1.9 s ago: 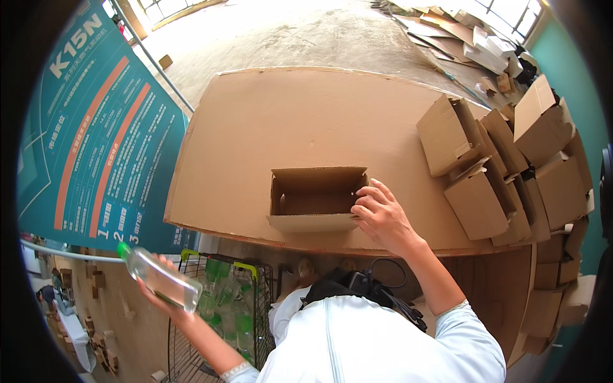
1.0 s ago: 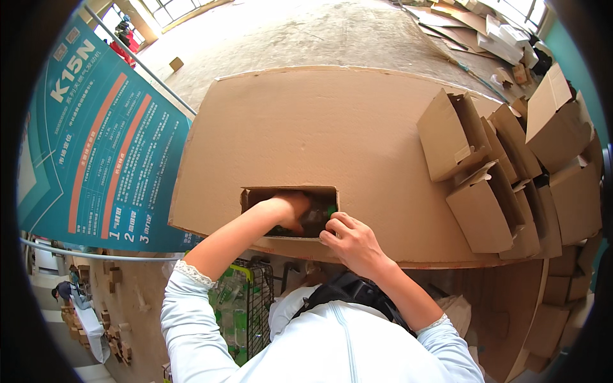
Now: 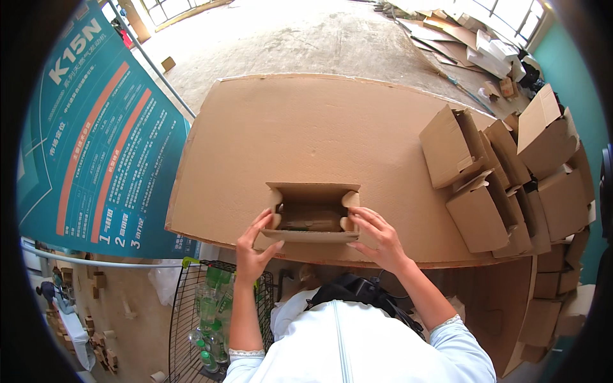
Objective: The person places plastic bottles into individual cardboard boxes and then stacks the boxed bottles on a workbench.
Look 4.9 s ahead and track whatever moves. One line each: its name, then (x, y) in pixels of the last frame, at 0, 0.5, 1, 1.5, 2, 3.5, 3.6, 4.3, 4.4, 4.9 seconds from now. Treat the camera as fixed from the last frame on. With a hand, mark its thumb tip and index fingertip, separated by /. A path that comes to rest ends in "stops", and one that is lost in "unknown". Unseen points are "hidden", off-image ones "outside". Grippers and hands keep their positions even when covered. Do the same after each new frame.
small brown cardboard box: (312, 212) (310, 215) (318, 216) (244, 145) (220, 89) stops
small brown cardboard box: (453, 146) (453, 146) (453, 146) (453, 146) (453, 146) (328, 225) (325, 225) (331, 223) (330, 221) (327, 219)
left hand: (282, 240)/(273, 218) (285, 215)/(276, 183) (305, 240)/(324, 192) (251, 162)/(240, 131) (226, 95)/(213, 79) (307, 259)/(278, 237) (305, 263)/(276, 238) (253, 328)/(241, 319) (260, 337)/(245, 328) (257, 338)/(237, 331)
right hand: (350, 244)/(352, 218) (342, 218)/(341, 182) (338, 240)/(334, 206) (353, 214)/(349, 185) (349, 227)/(345, 204) (362, 243)/(360, 240) (358, 247)/(356, 243) (367, 244)/(364, 239) (367, 245)/(364, 240) (364, 247)/(358, 242)

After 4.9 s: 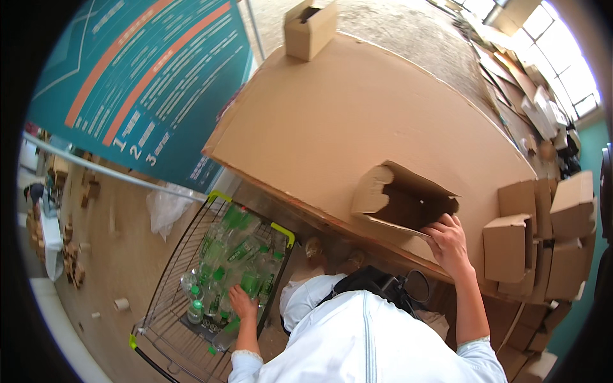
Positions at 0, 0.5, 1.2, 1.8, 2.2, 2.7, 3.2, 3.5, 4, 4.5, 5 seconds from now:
small brown cardboard box: (404, 201) (406, 207) (396, 204) (399, 197) (380, 197) (384, 199) (327, 125) (277, 79) (276, 62) stops
clear plastic bottle with green cap: (250, 285) (216, 250) (385, 207) (403, 205) hidden hidden hidden hidden hidden hidden hidden
left hand: (254, 300)/(236, 287) (196, 265)/(193, 225) (362, 216)/(380, 189) (364, 214)/(350, 175) (344, 199)/(337, 168) (361, 220)/(386, 179) (319, 142)/(316, 106) (279, 89)/(267, 63) (279, 73)/(266, 51) (355, 183)/(357, 153) (427, 249)/(436, 236)
right hand: (425, 239)/(422, 233) (414, 244)/(414, 239) (413, 237)/(415, 236) (433, 239)/(450, 215) (406, 210)/(422, 191) (390, 227)/(396, 195) (391, 200)/(399, 171) (392, 224)/(399, 202) (394, 226)/(399, 204) (389, 217)/(395, 196) (495, 263)/(516, 251)

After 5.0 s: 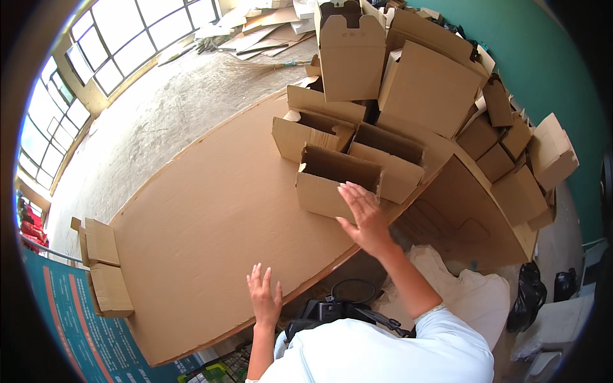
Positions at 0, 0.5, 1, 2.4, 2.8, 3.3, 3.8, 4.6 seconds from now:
small brown cardboard box: (337, 184) (321, 193) (201, 308) (208, 313) (198, 320) (198, 334) (193, 335) (194, 340)
clear plastic bottle with green cap: hidden hidden hidden (162, 332) (207, 319) (222, 320) (201, 333) (201, 333)
left hand: (278, 285)/(270, 270) (271, 292)/(264, 282) outside (181, 346)/(154, 325) (211, 339)/(192, 317) (225, 332)/(214, 329) (213, 367)/(172, 355) (200, 356)/(174, 342)
right hand: (333, 223)/(332, 191) (326, 225)/(317, 199) (224, 318)/(193, 310) (237, 323)/(232, 322) (236, 323)/(235, 321) (231, 332)/(231, 331) (225, 327)/(220, 326) (202, 326)/(190, 313)

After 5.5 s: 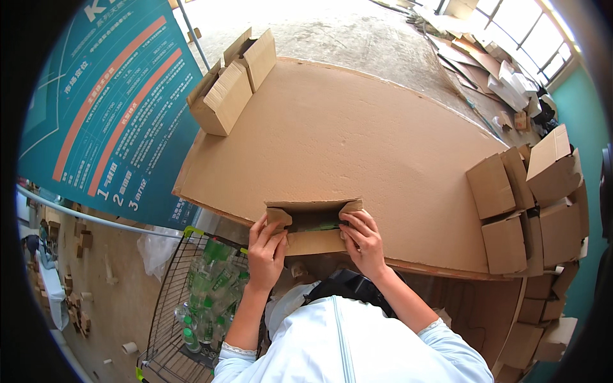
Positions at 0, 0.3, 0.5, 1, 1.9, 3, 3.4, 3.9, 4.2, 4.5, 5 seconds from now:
small brown cardboard box: (314, 226) (317, 226) (315, 225) (315, 220) (240, 181) (198, 159) (187, 168) (195, 162) stops
clear plastic bottle with green cap: (314, 226) (314, 226) hidden hidden hidden hidden hidden hidden hidden (202, 153) (202, 152)
left hand: (285, 243)/(282, 225) (288, 234)/(279, 205) (301, 251)/(294, 219) (295, 244)/(309, 204) (254, 214)/(236, 177) (204, 186)/(197, 152) (188, 201)/(152, 183) (213, 204)/(181, 192) (214, 201)/(182, 190) (210, 202)/(188, 188) (214, 203)/(188, 186)
right hand: (344, 239)/(342, 221) (342, 229)/(349, 197) (339, 241)/(335, 214) (348, 235)/(338, 205) (281, 201)/(293, 174) (222, 168)/(234, 144) (214, 134)/(220, 127) (209, 129)/(214, 127) (211, 127)/(214, 123) (223, 130)/(223, 125) (222, 127)/(224, 124)

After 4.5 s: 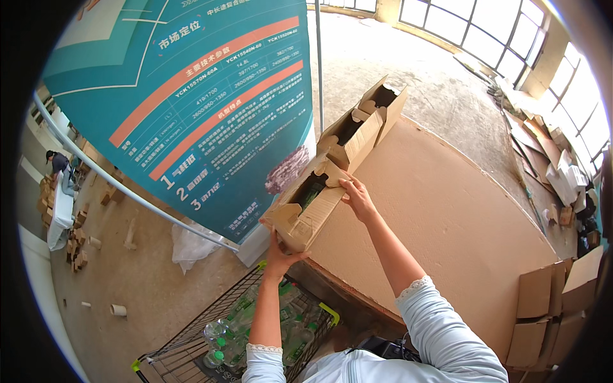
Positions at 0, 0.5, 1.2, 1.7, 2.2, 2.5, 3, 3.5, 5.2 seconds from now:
small brown cardboard box: (529, 344) (529, 344) (529, 344) (529, 344) (529, 344) (529, 344) (529, 344) (519, 329) (444, 303)
left hand: (307, 253)/(278, 223) (307, 251)/(280, 222) (312, 242)/(278, 221) (291, 210)/(288, 187) (307, 216)/(306, 185) (306, 212)/(299, 178) (424, 316)/(430, 298) (439, 331)/(443, 319) (211, 351)/(203, 319)
right hand: (341, 180)/(337, 171) (341, 177)/(338, 170) (337, 171)/(344, 172) (375, 257)/(374, 244) (418, 301)/(418, 291) (446, 317)/(446, 307) (519, 347)/(528, 344) (511, 343)/(512, 342) (459, 321)/(450, 312)

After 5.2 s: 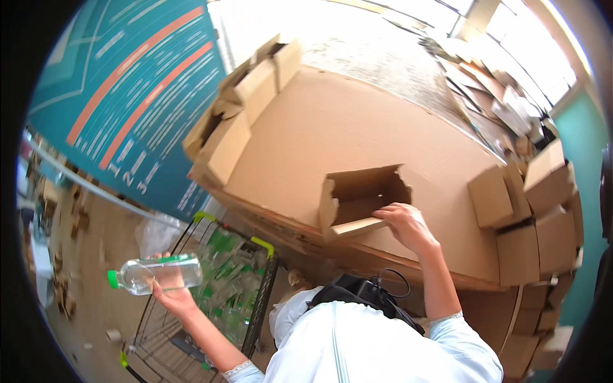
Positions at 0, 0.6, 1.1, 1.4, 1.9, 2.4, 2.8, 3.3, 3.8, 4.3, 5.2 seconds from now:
small brown cardboard box: (364, 201) (372, 215) (381, 211) (360, 217) (360, 217) (361, 209) (358, 190) (346, 195) (349, 210) (356, 210) (358, 214)
clear plastic bottle with green cap: (156, 275) (370, 214) (357, 219) (357, 219) hidden hidden hidden hidden hidden hidden hidden
left hand: (153, 281)/(149, 258) (358, 232)/(352, 212) (352, 217)/(339, 193) (338, 251)/(324, 229) (350, 248)/(354, 203) (346, 240)/(358, 199) (354, 223)/(355, 181) (345, 242)/(316, 196) (336, 252)/(327, 212) (340, 255)/(331, 213) (338, 264)/(310, 215)
right hand: (394, 223)/(378, 214) (385, 240)/(387, 240) (405, 237)/(413, 224) (385, 237)/(389, 212) (385, 222)/(389, 197) (390, 214)/(383, 210) (384, 184)/(375, 186) (381, 179)/(371, 176) (379, 191)/(374, 189) (388, 190)/(375, 198) (392, 189)/(380, 195)

